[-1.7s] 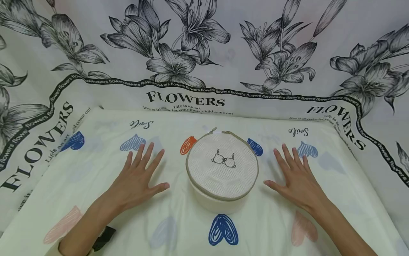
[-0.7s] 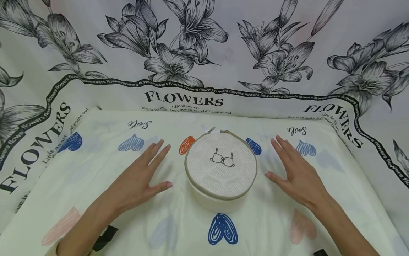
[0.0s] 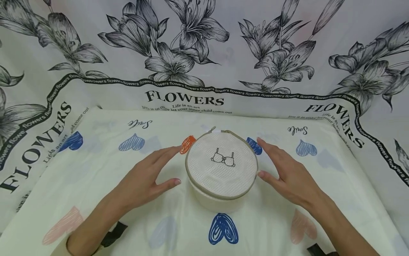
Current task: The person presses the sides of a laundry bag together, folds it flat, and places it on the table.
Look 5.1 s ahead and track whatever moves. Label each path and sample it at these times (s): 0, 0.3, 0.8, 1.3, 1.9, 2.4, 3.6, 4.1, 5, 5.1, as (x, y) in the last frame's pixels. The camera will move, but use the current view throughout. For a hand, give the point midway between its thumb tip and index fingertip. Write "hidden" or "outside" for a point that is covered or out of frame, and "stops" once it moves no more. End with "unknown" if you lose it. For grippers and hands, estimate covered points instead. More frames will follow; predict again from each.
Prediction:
round white mesh laundry bag: (221, 169) (221, 169) (222, 168) (222, 168) (221, 169) (220, 171) (220, 175) (221, 176) (222, 179) (223, 179)
left hand: (176, 167) (182, 168) (190, 165) (190, 162) (188, 161) (189, 165) (189, 165) (190, 166) (194, 169) (194, 170)
right hand: (255, 158) (249, 159) (245, 159) (246, 156) (245, 158) (243, 163) (240, 167) (239, 170) (240, 174) (239, 175)

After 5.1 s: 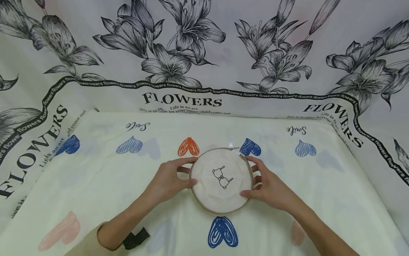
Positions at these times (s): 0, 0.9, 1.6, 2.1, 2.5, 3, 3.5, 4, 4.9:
left hand: (192, 172) (195, 174) (195, 172) (203, 177) (209, 187) (212, 189) (214, 192) stops
right hand: (238, 176) (239, 179) (238, 177) (234, 174) (227, 183) (220, 189) (219, 190) unknown

